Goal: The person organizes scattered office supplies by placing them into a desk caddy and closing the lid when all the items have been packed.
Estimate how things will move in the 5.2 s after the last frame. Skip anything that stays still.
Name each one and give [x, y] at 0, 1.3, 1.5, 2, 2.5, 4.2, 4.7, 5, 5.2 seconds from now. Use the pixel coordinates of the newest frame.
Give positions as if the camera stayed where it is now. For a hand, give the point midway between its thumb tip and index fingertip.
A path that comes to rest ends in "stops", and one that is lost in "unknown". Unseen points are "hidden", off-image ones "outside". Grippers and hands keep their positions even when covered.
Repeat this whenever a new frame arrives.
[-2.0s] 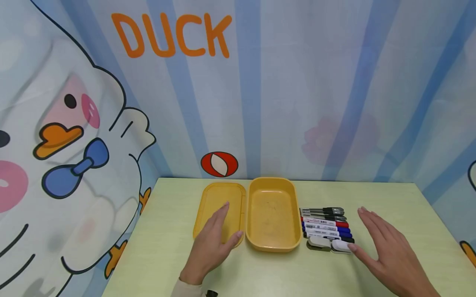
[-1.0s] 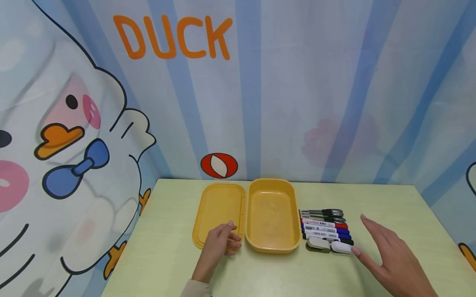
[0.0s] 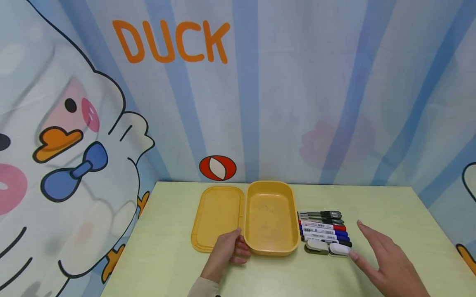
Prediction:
right hand: [342, 231] [338, 232] [338, 232] [337, 236] [335, 239] [333, 243] stops

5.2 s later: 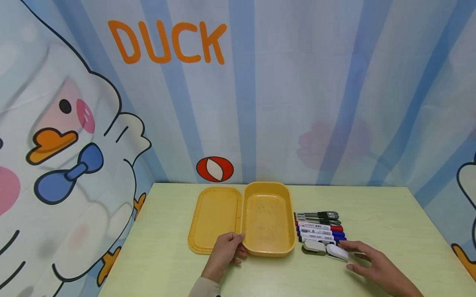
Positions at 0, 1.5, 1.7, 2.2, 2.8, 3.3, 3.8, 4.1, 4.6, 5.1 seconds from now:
small white stapler: [338, 252] [338, 253] [338, 253] [338, 252] [341, 249] [341, 244] [341, 237] [339, 235] [333, 230] [325, 225]
right hand: [331, 245] [331, 246] [331, 246] [332, 245] [334, 243] [334, 236] [333, 228] [331, 226] [326, 223] [319, 219]

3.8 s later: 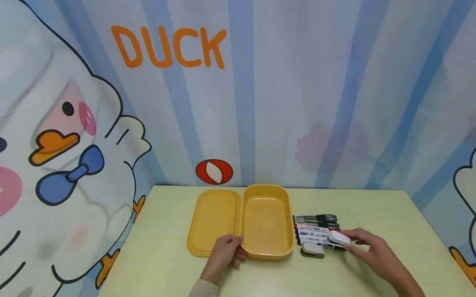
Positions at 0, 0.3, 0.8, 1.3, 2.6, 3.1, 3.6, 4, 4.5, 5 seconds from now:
small white stapler: [339, 239] [337, 237] [331, 232] [323, 227] [308, 218] [303, 215] [300, 215] [294, 214] [288, 212] [281, 210]
right hand: [331, 231] [330, 229] [324, 225] [318, 221] [303, 212] [299, 210] [296, 209] [289, 208] [284, 206] [278, 205]

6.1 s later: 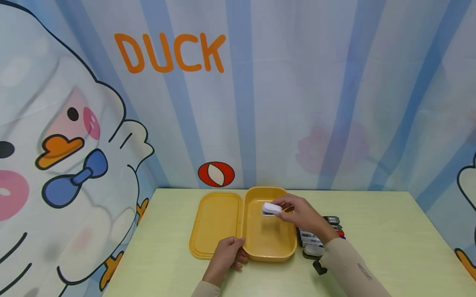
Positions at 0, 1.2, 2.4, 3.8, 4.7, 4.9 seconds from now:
small white stapler: [272, 210] [266, 207] [260, 205] [256, 202] stops
right hand: [270, 205] [264, 202] [259, 202] stops

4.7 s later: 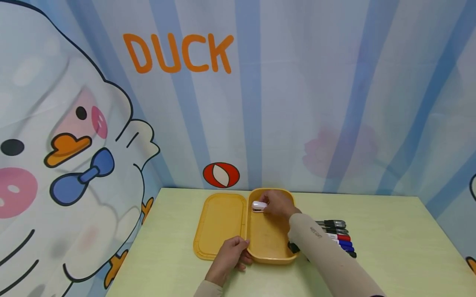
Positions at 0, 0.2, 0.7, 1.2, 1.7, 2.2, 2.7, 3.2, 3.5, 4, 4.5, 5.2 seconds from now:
right hand: [260, 204] [260, 203] [259, 203] [262, 202] [266, 196] [282, 197] [303, 214] [314, 233] [316, 239] [316, 247] stops

